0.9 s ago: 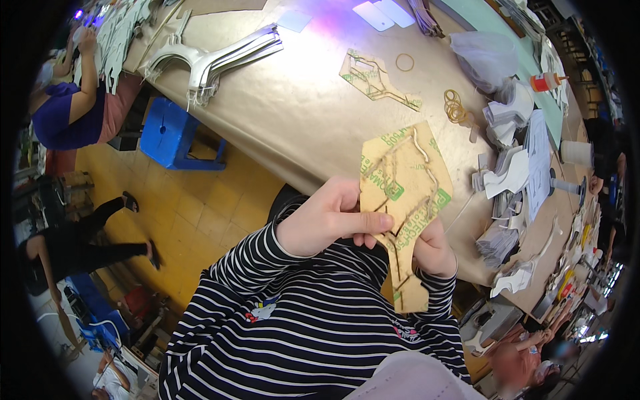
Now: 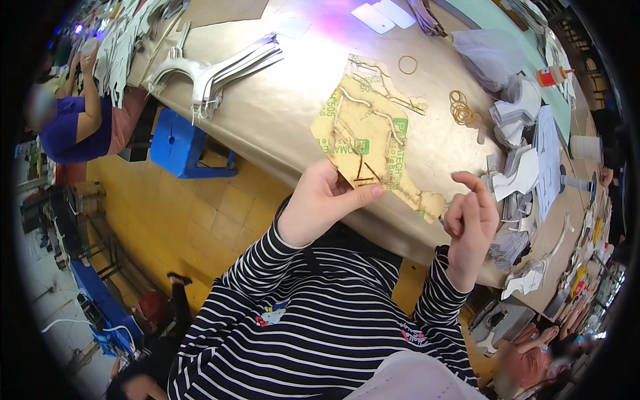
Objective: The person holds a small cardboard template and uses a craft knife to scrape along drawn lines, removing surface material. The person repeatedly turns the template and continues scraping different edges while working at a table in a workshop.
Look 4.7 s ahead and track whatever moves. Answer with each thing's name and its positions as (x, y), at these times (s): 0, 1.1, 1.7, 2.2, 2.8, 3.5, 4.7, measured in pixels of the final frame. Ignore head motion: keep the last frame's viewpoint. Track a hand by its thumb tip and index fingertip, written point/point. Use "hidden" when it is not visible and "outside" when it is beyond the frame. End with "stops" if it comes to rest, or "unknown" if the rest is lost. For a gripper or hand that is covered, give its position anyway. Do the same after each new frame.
yellow cardboard template with green print: (372, 148) (397, 167) (397, 160) (397, 161) (392, 159) (396, 161) (368, 126)
purple craft knife: hidden (431, 203) (423, 215) (438, 193) (437, 205) (424, 214) hidden
left hand: (377, 187)/(381, 166) (384, 202)/(390, 191) (381, 198)/(388, 180) (384, 205)/(389, 186) (378, 190)/(384, 174) (376, 189)/(377, 175) (353, 144)/(362, 145)
right hand: (461, 193)/(450, 179) (406, 186)/(415, 183) (401, 198)/(406, 193) (402, 209)/(399, 195) (416, 191)/(419, 184) (396, 197)/(397, 197) (506, 191)/(508, 177)

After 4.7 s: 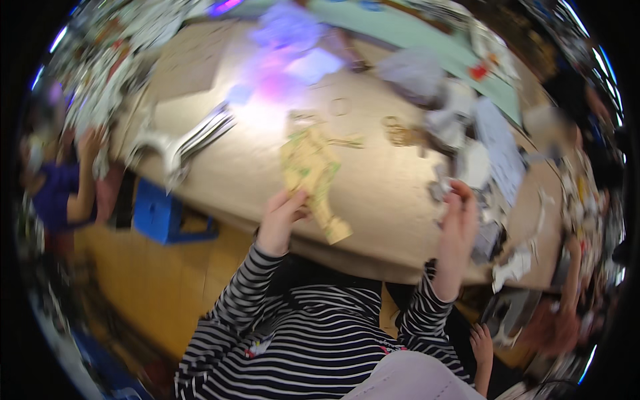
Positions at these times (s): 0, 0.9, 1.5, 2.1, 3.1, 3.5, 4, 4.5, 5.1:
yellow cardboard template with green print: (312, 175) (311, 189) (321, 192) (326, 192) (312, 241) (311, 216) (298, 217) (303, 220) (301, 230)
purple craft knife: hidden (416, 209) (354, 216) (372, 217) (378, 234) (354, 243) (347, 227) (331, 252) (340, 253)
left hand: (302, 193)/(311, 192) (303, 212)/(285, 165) (323, 214)/(319, 190) (333, 213)/(324, 186) (292, 211)/(330, 224) (308, 215)/(311, 203) (320, 239)/(325, 225) (315, 242)/(318, 233) (307, 239)/(309, 223)
right hand: (450, 195)/(450, 182) (410, 203)/(408, 186) (346, 211)/(343, 206) (344, 206)/(343, 199) (354, 237)/(353, 219) (336, 238)/(338, 236) (337, 218)/(328, 221) (326, 251)/(324, 228) (318, 249)/(316, 221)

